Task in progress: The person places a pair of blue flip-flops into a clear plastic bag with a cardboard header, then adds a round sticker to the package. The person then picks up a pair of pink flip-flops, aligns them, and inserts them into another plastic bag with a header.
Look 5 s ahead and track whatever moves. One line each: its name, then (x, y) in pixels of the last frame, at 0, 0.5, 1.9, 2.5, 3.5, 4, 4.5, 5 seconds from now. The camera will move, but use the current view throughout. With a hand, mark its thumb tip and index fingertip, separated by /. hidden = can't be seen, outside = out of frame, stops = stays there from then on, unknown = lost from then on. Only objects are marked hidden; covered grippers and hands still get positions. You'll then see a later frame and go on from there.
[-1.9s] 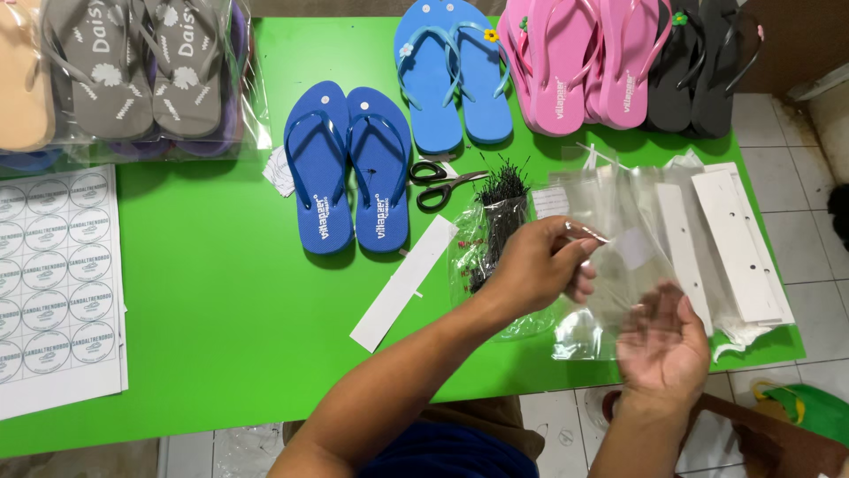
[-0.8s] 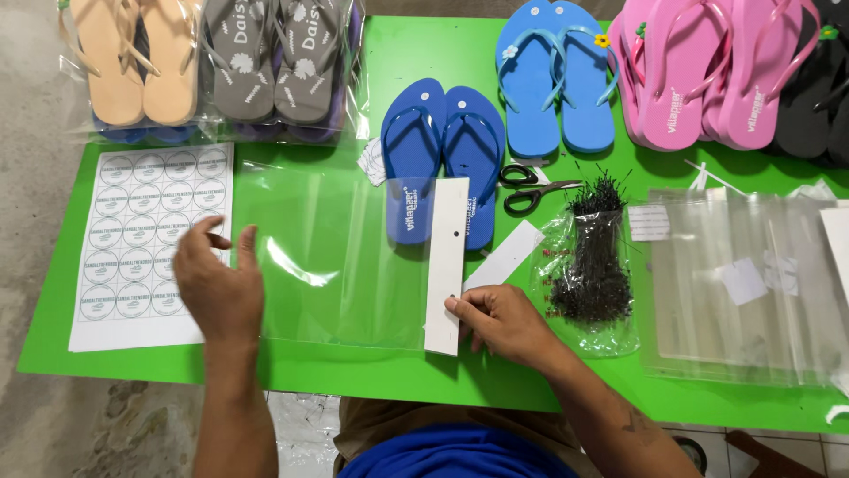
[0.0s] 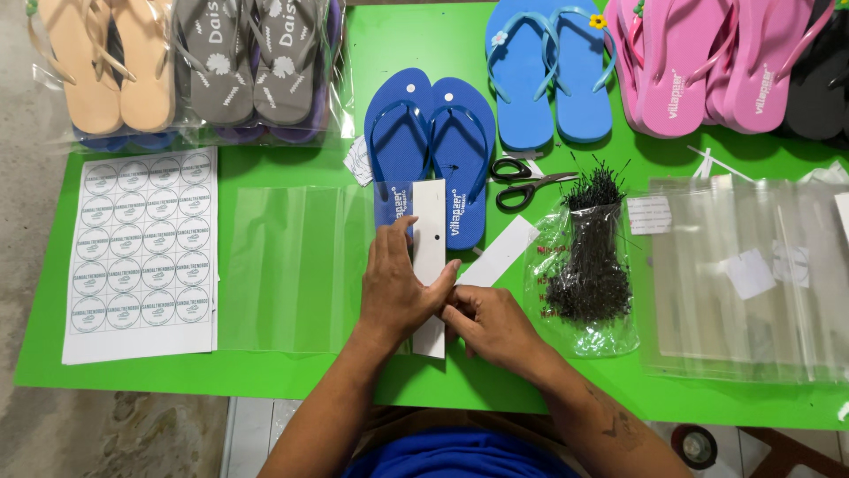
pair of dark blue flip-flops: (430, 155) (430, 155) (430, 159) (426, 157) (431, 132) (444, 210) (459, 115) (481, 105)
left hand: (451, 267)/(409, 219) (435, 261)/(407, 223) (379, 169)/(349, 168) (394, 174)/(373, 173) (411, 180)/(377, 175) (420, 204)/(392, 174) (439, 204)/(409, 150) (452, 205)/(435, 189)
right hand: (439, 309)/(440, 317) (445, 295)/(440, 292) (461, 219)/(495, 186) (451, 225)/(494, 180) (457, 216)/(479, 172) (499, 206)/(520, 192) (510, 193)/(509, 179) (497, 197)/(511, 180)

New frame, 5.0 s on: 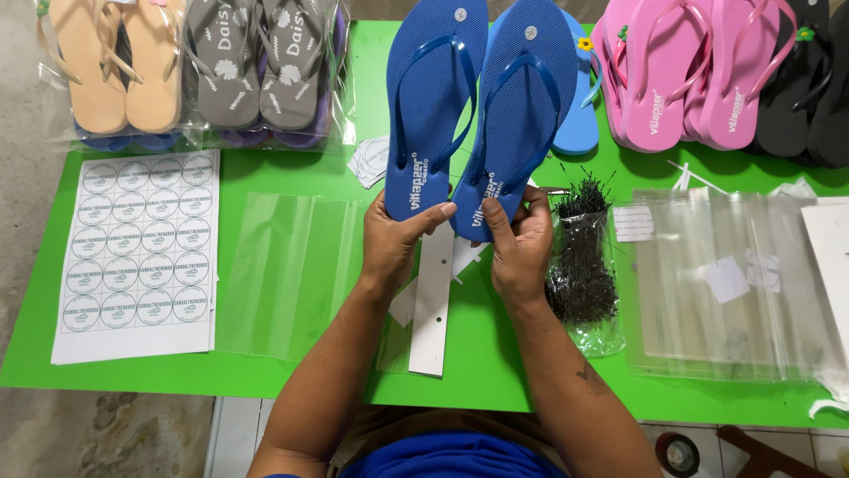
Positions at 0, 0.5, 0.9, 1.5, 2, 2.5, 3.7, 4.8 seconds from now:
pair of dark blue flip-flops: (478, 117) (480, 114) (478, 116) (478, 118) (503, 174) (513, 239) (619, 248) (556, 255)
left hand: (449, 210)/(433, 195) (451, 208)/(441, 197) (452, 209)/(442, 195) (455, 213)/(445, 195) (432, 246)/(433, 217) (433, 287)/(445, 253) (460, 270)/(431, 246) (438, 268)/(420, 240)
right hand: (492, 203)/(505, 187) (491, 203)/(505, 187) (490, 204)/(506, 189) (490, 202)/(505, 188) (600, 181)/(584, 162) (592, 199)/(577, 190) (721, 239)/(705, 232) (614, 202)/(600, 216)

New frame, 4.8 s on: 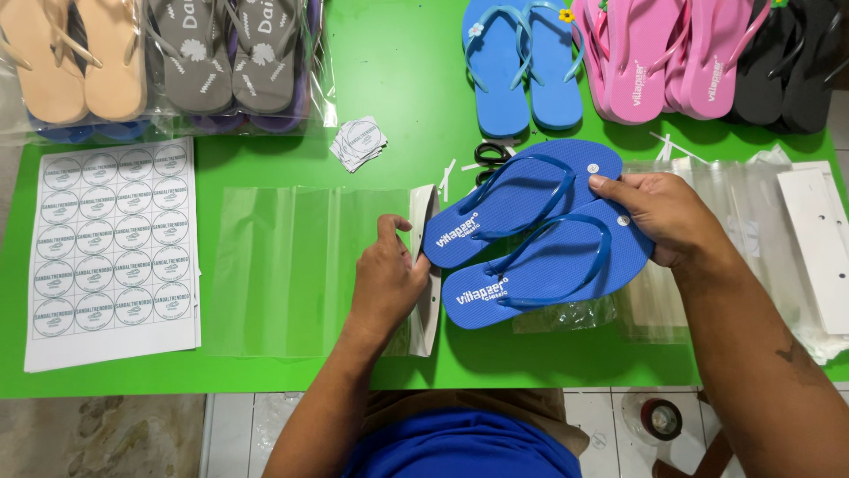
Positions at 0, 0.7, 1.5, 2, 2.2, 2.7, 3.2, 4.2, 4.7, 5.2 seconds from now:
pair of dark blue flip-flops: (541, 236) (513, 232) (451, 269) (450, 285) (443, 290) (437, 287) (419, 282) (401, 278) (389, 264) (366, 255)
clear plastic bag with white header: (324, 271) (341, 288) (335, 289) (349, 268) (353, 271) (334, 264) (353, 251) (340, 247) (348, 249) (339, 251)
left hand: (424, 253)/(404, 226) (439, 249)/(423, 220) (442, 245)/(430, 214) (451, 253)/(443, 221) (468, 263)/(464, 233) (429, 241)/(417, 210) (456, 238)/(446, 236) (383, 359)/(374, 340) (401, 369)/(387, 351) (399, 365)/(386, 340)
right hand: (598, 180)/(584, 195) (567, 191)/(555, 190) (525, 231)/(499, 257) (528, 263)/(515, 271) (509, 263)/(508, 291) (497, 276)/(495, 274) (469, 281)/(471, 277) (454, 397)/(470, 326) (436, 382)/(450, 317) (432, 356)/(442, 302)

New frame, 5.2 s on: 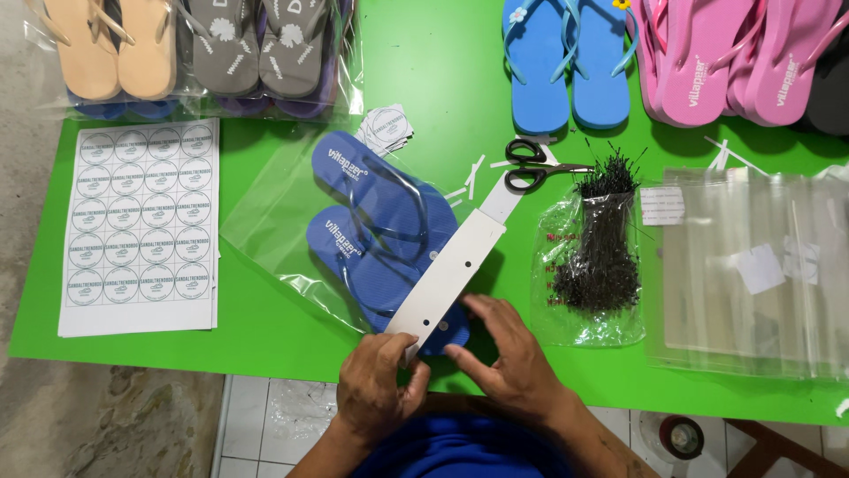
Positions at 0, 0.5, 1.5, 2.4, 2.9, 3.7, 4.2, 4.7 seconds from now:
pair of dark blue flip-flops: (391, 244) (389, 243) (389, 247) (373, 241) (369, 233) (369, 228) stops
left hand: (419, 359)/(407, 333) (416, 352)/(425, 327) (435, 327)/(431, 304) (426, 326)/(423, 305) (432, 325)/(403, 287) (414, 323)/(387, 296) (392, 339)/(388, 320) (417, 364)/(415, 349)
right hand: (453, 352)/(468, 299) (464, 276)/(458, 276) (445, 356)/(465, 300) (445, 353)/(449, 307) (454, 270)/(448, 279) (465, 260)/(463, 262) (428, 321)/(445, 301) (421, 312)/(422, 302)

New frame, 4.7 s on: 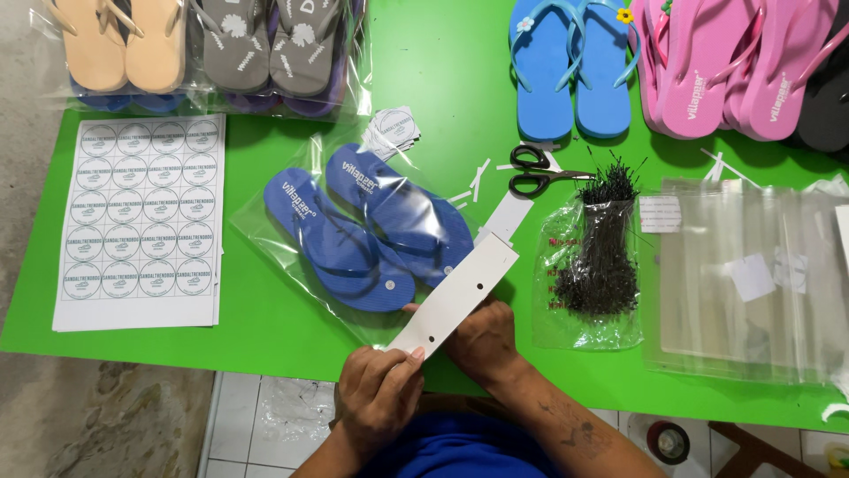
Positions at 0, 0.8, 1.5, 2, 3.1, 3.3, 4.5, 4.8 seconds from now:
pair of dark blue flip-flops: (369, 228) (358, 224) (357, 228) (358, 234) (357, 232) (357, 234) (348, 267) (347, 288)
clear plastic bag with white header: (371, 246) (366, 239) (370, 244) (370, 250) (375, 248) (377, 248) (372, 277) (369, 286)
left hand: (420, 364)/(420, 349) (449, 321)/(446, 298) (429, 357)/(435, 340) (446, 377)/(424, 351) (240, 201)/(235, 213) (236, 221)/(236, 214) (286, 161)/(283, 170) (246, 224)/(235, 211)
right hand: (424, 313)/(425, 303) (461, 309)/(463, 283) (449, 322)/(423, 286) (454, 320)/(416, 287) (419, 374)/(421, 369) (421, 376)/(420, 372) (497, 257)/(498, 276) (474, 256)/(483, 273)

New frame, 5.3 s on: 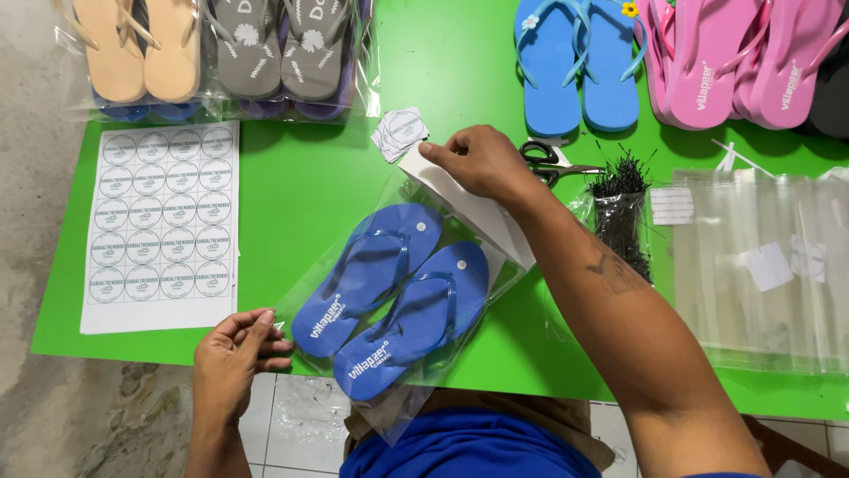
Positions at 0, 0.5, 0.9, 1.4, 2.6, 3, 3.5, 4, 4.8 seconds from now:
round logo sticker on square backing: hidden hidden hidden (408, 130) (408, 130) (408, 130) (415, 125) (490, 96) (463, 298)
left hand: (266, 317)/(271, 317) (271, 325)/(275, 331) (275, 335)/(279, 339) (269, 322)/(273, 330) (276, 322)/(277, 333) (277, 321)/(277, 332) (277, 321)/(276, 332) (275, 321)/(274, 327) (450, 311)/(437, 298)
right hand: (422, 154)/(446, 169) (417, 150)/(433, 157) (520, 225)/(528, 220) (431, 132)/(438, 110) (418, 148)/(427, 112) (417, 147)/(428, 112) (418, 137)/(429, 119) (484, 106)/(482, 113) (467, 308)/(468, 306)

